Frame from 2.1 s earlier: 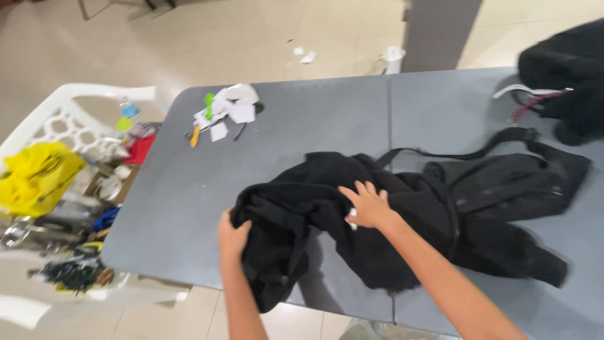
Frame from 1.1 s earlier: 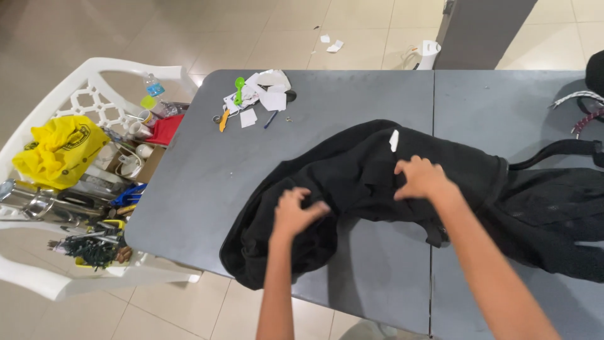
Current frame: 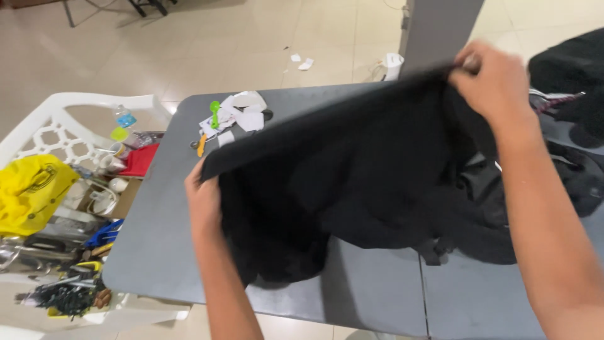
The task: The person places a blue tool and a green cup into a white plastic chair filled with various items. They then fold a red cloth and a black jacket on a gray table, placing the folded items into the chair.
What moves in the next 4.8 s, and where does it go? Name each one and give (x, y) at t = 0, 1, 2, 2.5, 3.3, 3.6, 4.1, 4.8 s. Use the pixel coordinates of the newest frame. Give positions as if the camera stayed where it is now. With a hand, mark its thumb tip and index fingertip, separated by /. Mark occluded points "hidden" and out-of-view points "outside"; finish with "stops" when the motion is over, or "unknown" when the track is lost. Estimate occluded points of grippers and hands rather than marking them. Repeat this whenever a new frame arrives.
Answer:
black hooded jacket: (344, 175) (340, 125) (309, 181) (309, 182) (315, 190) (301, 191) (300, 207) (346, 226)
left hand: (219, 166)/(222, 156) (223, 141)/(212, 128) (344, 205)/(336, 194) (312, 223)/(328, 227) (245, 217)/(236, 201) (383, 218)/(329, 192) (253, 240)/(250, 212) (229, 212)/(239, 210)
right hand: (444, 94)/(452, 79) (439, 91)/(456, 61) (367, 228)/(354, 221) (367, 192)/(376, 167) (388, 185)/(396, 169) (345, 186)/(345, 174) (346, 196)/(336, 162) (387, 171)/(394, 144)

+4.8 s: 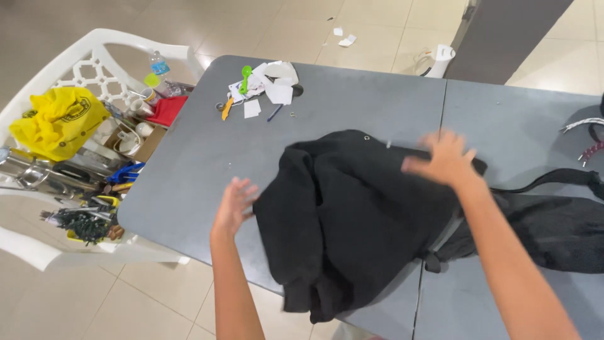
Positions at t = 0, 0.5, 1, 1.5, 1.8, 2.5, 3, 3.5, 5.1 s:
black hooded jacket: (354, 217) (376, 211) (380, 218) (372, 212) (377, 208) (346, 80) (373, 160) (377, 217) (391, 114)
black bag with strap: (547, 231) (547, 231) (547, 231) (547, 231) (547, 231) (547, 231) (547, 231) (559, 232) (559, 241)
left hand: (238, 182)/(249, 181) (246, 195)/(243, 194) (283, 224)/(276, 210) (302, 227)/(285, 231) (302, 250)/(292, 240) (186, 17)/(168, 9) (278, 225)/(278, 216) (271, 282)/(269, 267) (202, 158)/(212, 140)
right hand: (409, 168)/(423, 141) (461, 112)/(472, 90) (369, 172)/(374, 147) (379, 153)/(386, 156) (395, 138)/(399, 136) unknown

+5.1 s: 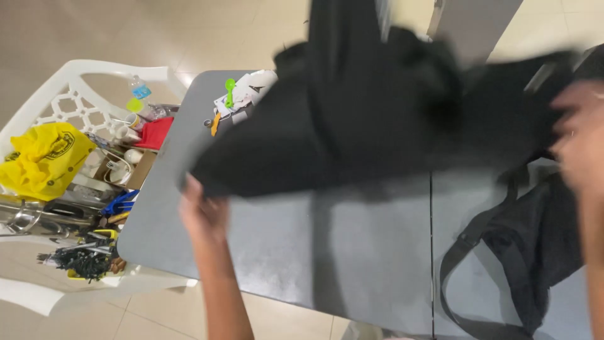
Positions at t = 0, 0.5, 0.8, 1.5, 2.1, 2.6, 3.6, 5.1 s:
black hooded jacket: (368, 118) (369, 211) (361, 216) (371, 212) (369, 208) (373, 200) (373, 212) (326, 233)
left hand: (190, 180)/(199, 163) (240, 294)/(231, 292) (296, 228)/(287, 215) (315, 167)/(295, 161) (301, 226)/(277, 207) (308, 175)/(283, 164) (300, 253)/(323, 240) (302, 245)/(305, 233)
right hand: (584, 143)/(571, 125) (494, 262)/(489, 259) (421, 219)/(431, 218) (359, 219)/(353, 214) (388, 135)/(394, 122) (403, 125)/(404, 127) (417, 164)/(410, 149) (308, 253)/(306, 236)

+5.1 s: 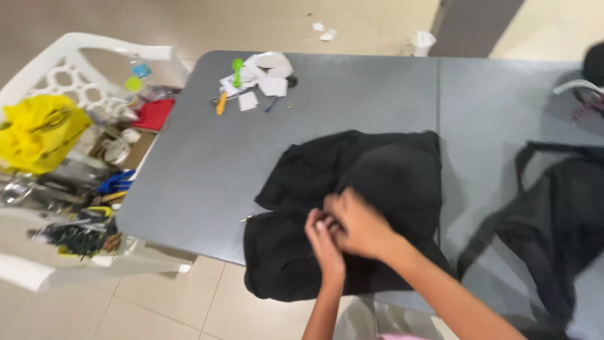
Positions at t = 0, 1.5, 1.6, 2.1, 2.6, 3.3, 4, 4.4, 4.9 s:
black hooded jacket: (349, 212) (345, 210) (348, 209) (379, 229) (363, 211) (365, 218) (404, 210) (412, 201) (342, 215)
left hand: (322, 225)/(323, 214) (339, 289)/(347, 234) (335, 277)/(348, 233) (301, 249)/(307, 234) (312, 190)/(310, 164) (354, 204)/(330, 185) (322, 212)/(314, 206) (373, 231)/(364, 207) (377, 254)/(367, 233)
right hand: (334, 229)/(332, 213) (387, 275)/(371, 240) (389, 266)/(375, 239) (421, 234)/(403, 232) (383, 179)/(384, 172) (398, 199)/(403, 179) (480, 196)/(501, 191) (480, 184)/(522, 165) (290, 239)/(294, 193)

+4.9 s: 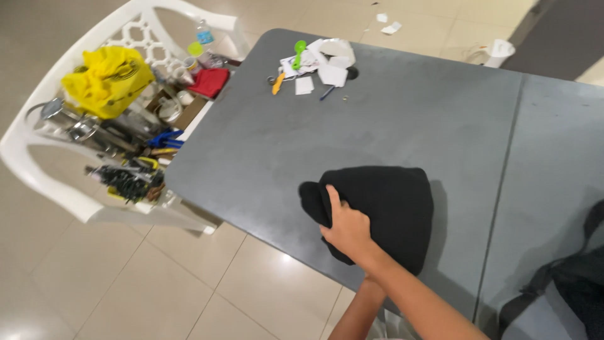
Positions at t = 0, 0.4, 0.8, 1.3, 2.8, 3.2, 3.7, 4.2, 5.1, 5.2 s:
black hooded jacket: (377, 215) (372, 219) (374, 238) (370, 227) (183, 317) (158, 284) (132, 242) (110, 230) (99, 228) (102, 227)
left hand: (402, 262)/(397, 239) (390, 256)/(385, 249) (365, 212)/(346, 190) (328, 202)/(302, 196) outside/(156, 335) (117, 317)/(137, 303) (89, 268)/(117, 260) (68, 247)/(100, 243) (57, 249)/(89, 242) (59, 248)/(92, 243)
right hand: (322, 227)/(335, 183) (392, 202)/(386, 195) (384, 224)/(392, 197) (409, 219)/(446, 213) (214, 281)/(220, 287) (181, 249)/(183, 259) (154, 214)/(165, 223) (127, 205)/(141, 211) (117, 197)/(126, 204) (119, 195)/(127, 204)

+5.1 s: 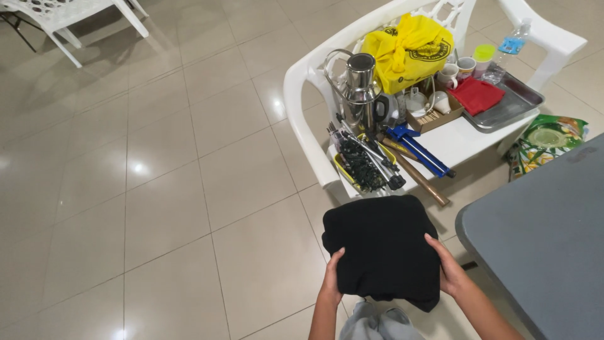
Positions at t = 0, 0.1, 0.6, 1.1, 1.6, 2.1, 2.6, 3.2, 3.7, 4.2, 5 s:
black hooded jacket: (382, 249) (384, 249) (384, 249) (385, 247) (388, 250) (373, 300) (372, 324) (351, 296) (332, 255) (325, 260) (321, 262)
left hand: (342, 249)/(352, 248) (343, 249)/(352, 250) (344, 252)/(348, 253) (345, 252)/(349, 253) (346, 256)/(355, 255) (332, 296)/(342, 294) (338, 317)/(339, 315) (327, 288)/(332, 288) (318, 246)/(306, 233) (333, 269)/(327, 258) (344, 271)/(334, 254)
right hand: (430, 236)/(416, 239) (430, 234)/(415, 238) (426, 228)/(414, 236) (425, 226)/(410, 233) (429, 233)/(414, 238) (420, 292)/(406, 290) (411, 317)/(399, 315) (377, 294)/(373, 297) (343, 272)/(344, 269) (331, 286)/(334, 272) (357, 286)/(356, 262)

